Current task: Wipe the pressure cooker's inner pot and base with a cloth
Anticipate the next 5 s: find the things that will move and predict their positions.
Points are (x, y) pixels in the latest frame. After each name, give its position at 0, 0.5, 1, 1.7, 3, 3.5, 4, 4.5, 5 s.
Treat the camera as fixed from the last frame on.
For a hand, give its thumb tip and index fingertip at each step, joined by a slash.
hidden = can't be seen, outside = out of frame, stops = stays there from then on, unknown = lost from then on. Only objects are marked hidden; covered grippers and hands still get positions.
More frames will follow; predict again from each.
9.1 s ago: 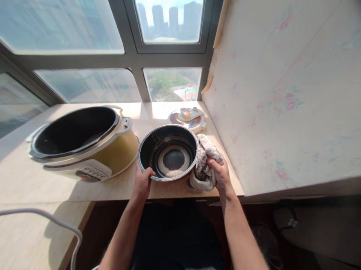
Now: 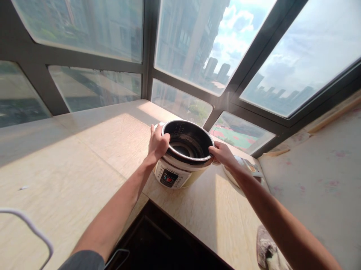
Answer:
right hand: (209, 148)/(212, 151) (209, 147)/(210, 149) (210, 143)/(207, 147) (238, 195)/(236, 183) (231, 207)/(236, 198) (224, 208)/(230, 197) (229, 206)/(234, 197) (249, 196)/(244, 194) (255, 169)/(253, 165)

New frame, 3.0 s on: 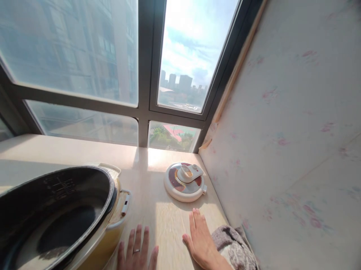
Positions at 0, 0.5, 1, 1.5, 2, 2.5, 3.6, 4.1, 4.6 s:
round pressure cooker lid: (185, 181) (185, 181) (185, 181) (185, 181) (185, 181) (182, 182) (184, 164) (132, 161) (82, 198)
right hand: (184, 236)/(188, 216) (181, 236)/(185, 216) (183, 234)/(187, 216) (193, 213)/(192, 209) (190, 178)/(189, 172) (179, 171)/(185, 167) (181, 150)/(187, 149) (120, 138)/(130, 134) (54, 172)/(74, 158)

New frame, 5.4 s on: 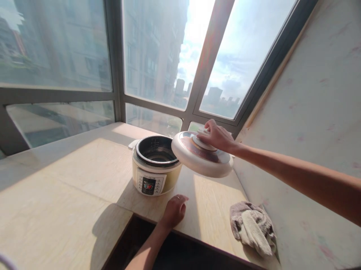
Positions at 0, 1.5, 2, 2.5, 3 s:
round pressure cooker lid: (202, 153) (165, 145) (159, 149) (158, 152) (158, 152)
gold and white pressure cooker base: (156, 171) hidden hidden hidden (155, 180)
right hand: (197, 136)/(204, 130) (161, 130)/(166, 122) (154, 134)/(159, 128) (153, 137)/(158, 131) (152, 139)/(157, 134)

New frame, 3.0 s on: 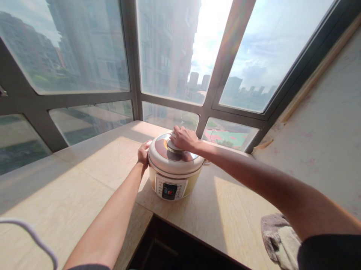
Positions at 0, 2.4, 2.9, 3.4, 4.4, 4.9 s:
round pressure cooker lid: (176, 151) (217, 165) (216, 166) (217, 168) (217, 168) (222, 169)
gold and white pressure cooker base: (173, 179) (209, 199) (208, 203) (209, 206) (210, 208) (215, 207)
left hand: (150, 144)/(151, 141) (191, 155)/(192, 155) unknown
right hand: (170, 137)/(175, 132) (246, 163)/(245, 170) (251, 167)/(253, 172) stops

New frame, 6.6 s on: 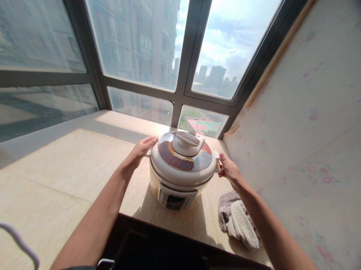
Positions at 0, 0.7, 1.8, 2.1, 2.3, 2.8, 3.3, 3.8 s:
left hand: (162, 139)/(162, 140) (160, 140)/(159, 136) (160, 152)/(161, 135) (160, 151)/(159, 134) (161, 151)/(159, 135) (157, 142)/(160, 138) (157, 142)/(158, 136) (156, 138)/(159, 138)
right hand: (218, 153)/(216, 162) (217, 149)/(213, 158) (214, 142)/(211, 162) (213, 141)/(209, 161) (214, 141)/(208, 159) (212, 143)/(210, 156) (214, 144)/(209, 151) (216, 143)/(209, 147)

